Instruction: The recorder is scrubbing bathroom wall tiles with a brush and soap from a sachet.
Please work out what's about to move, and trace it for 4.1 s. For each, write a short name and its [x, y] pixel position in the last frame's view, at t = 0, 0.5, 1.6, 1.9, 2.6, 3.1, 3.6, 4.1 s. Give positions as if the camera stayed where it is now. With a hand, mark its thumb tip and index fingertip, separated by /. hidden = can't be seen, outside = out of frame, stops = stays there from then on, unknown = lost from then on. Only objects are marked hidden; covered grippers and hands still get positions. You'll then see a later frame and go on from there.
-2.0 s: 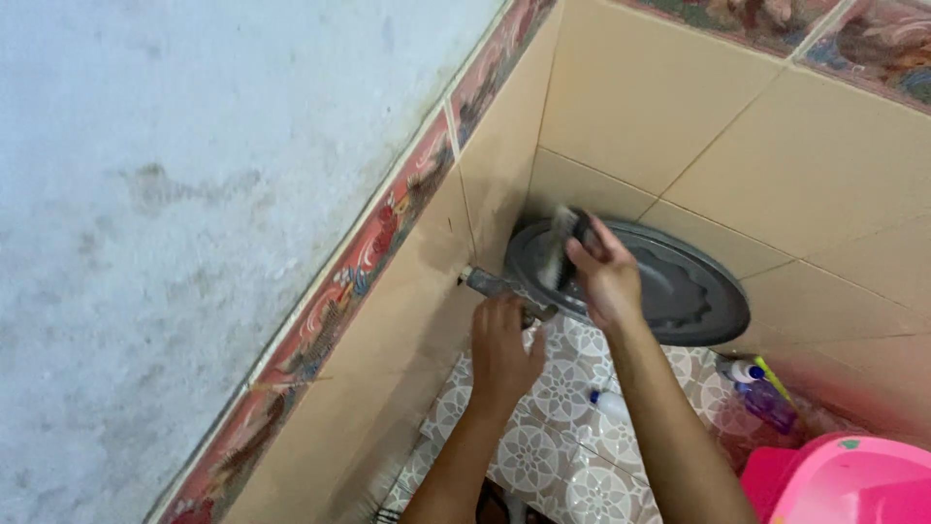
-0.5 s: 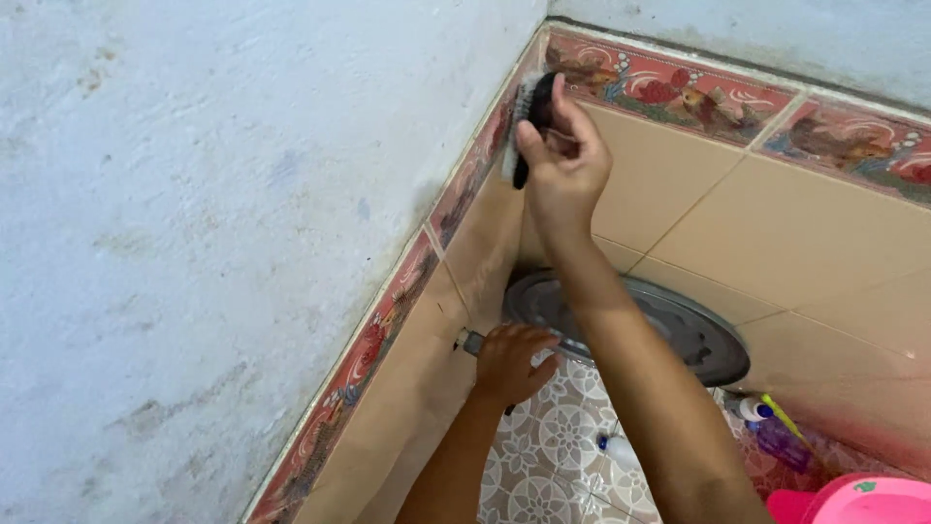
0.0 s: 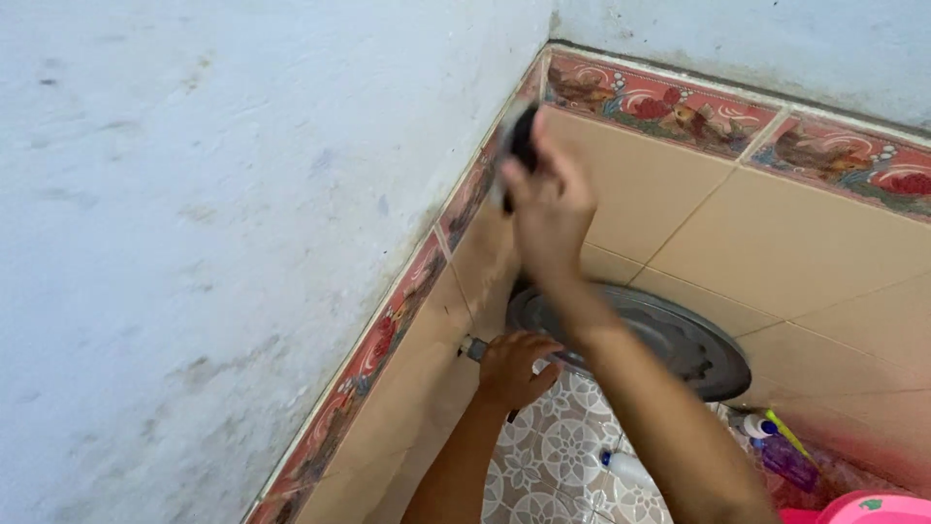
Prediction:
black scrub brush with white bristles: [516, 150] [468, 213] [528, 176] [502, 275] [492, 305] [499, 286] [513, 237] [524, 159]
left hand: [558, 370]/[557, 347] [488, 444]/[482, 413] [490, 441]/[486, 417] [486, 470]/[485, 442] [503, 454]/[501, 429] [506, 392]/[507, 380] [502, 363]/[510, 360] [503, 364]/[512, 357]
right hand: [510, 165]/[535, 127] [465, 246]/[489, 217] [523, 178]/[545, 150] [502, 267]/[518, 249] [491, 299]/[506, 281] [505, 277]/[520, 266] [513, 230]/[530, 218] [518, 162]/[543, 136]

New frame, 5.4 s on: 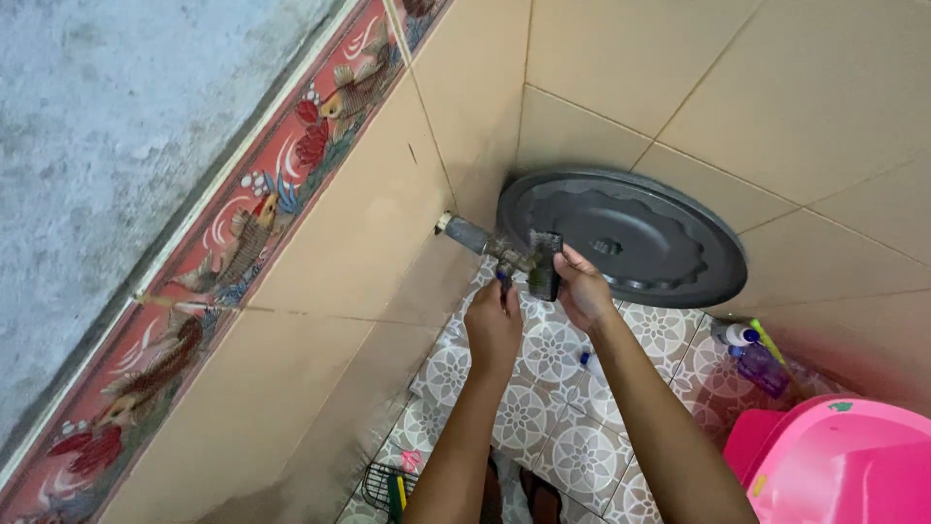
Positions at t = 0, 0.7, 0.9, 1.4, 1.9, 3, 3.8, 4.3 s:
black scrub brush with white bristles: [544, 265] [441, 215] [458, 201] [476, 174] [393, 308] [420, 276] [418, 287] [450, 302]
left hand: [513, 285]/[507, 292] [440, 356]/[428, 330] [436, 371]/[426, 346] [440, 373]/[431, 349] [413, 433]/[401, 416] outside/[360, 513] [380, 515]/[365, 497] [419, 433]/[405, 410]
right hand: [559, 253]/[550, 242] [431, 225]/[465, 191] [447, 205]/[482, 174] [467, 173]/[496, 148] [383, 319]/[405, 292] [412, 270]/[436, 254] [418, 279]/[437, 258] [449, 319]/[452, 292]

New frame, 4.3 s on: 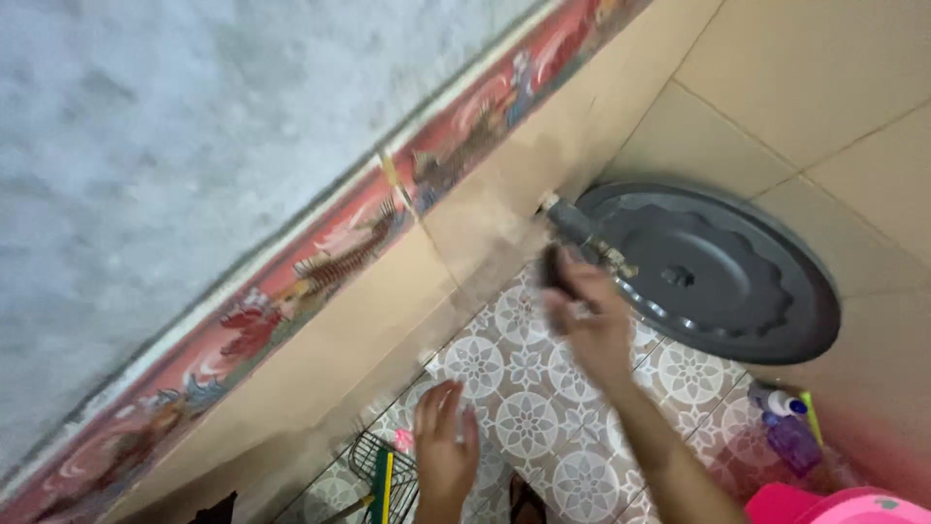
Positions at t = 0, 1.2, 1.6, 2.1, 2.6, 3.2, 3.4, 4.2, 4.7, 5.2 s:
black scrub brush with white bristles: [553, 282] [647, 269] [657, 282] [694, 28] outside outside [732, 75] outside outside outside
left hand: [469, 411]/[460, 384] [608, 291]/[598, 300] [596, 298]/[589, 291] [572, 292]/[564, 256] [647, 221]/[646, 196] [639, 177]/[623, 189] stops
right hand: [547, 300]/[558, 273] [664, 255]/[662, 238] [676, 269]/[669, 252] [699, 21]/outside outside [797, 0]/outside [696, 104]/[687, 66] outside outside outside

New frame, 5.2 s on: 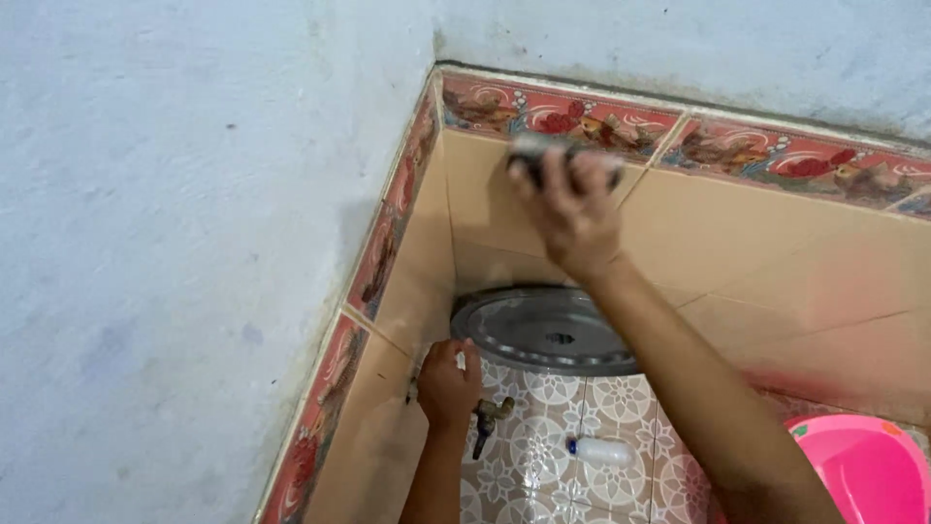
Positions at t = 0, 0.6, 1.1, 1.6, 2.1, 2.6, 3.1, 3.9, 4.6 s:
black scrub brush with white bristles: [561, 162] [503, 123] [673, 235] [737, 259] [774, 278] [755, 314] [837, 295] [841, 320] [780, 304]
left hand: [470, 341]/[465, 350] [468, 341]/[462, 346] [468, 340]/[460, 346] [479, 339]/[463, 330] [710, 320]/[712, 265] [710, 409]/[699, 364] [742, 411]/[732, 369] [686, 426]/[671, 385] [679, 426]/[665, 389]
right hand: [543, 192]/[518, 170] [505, 152]/[467, 120] [662, 257]/[631, 241] [726, 278]/[694, 267] [758, 299]/[730, 282] [742, 338]/[716, 319] [816, 314]/[791, 300] [812, 335]/[793, 321] [759, 320]/[743, 305]

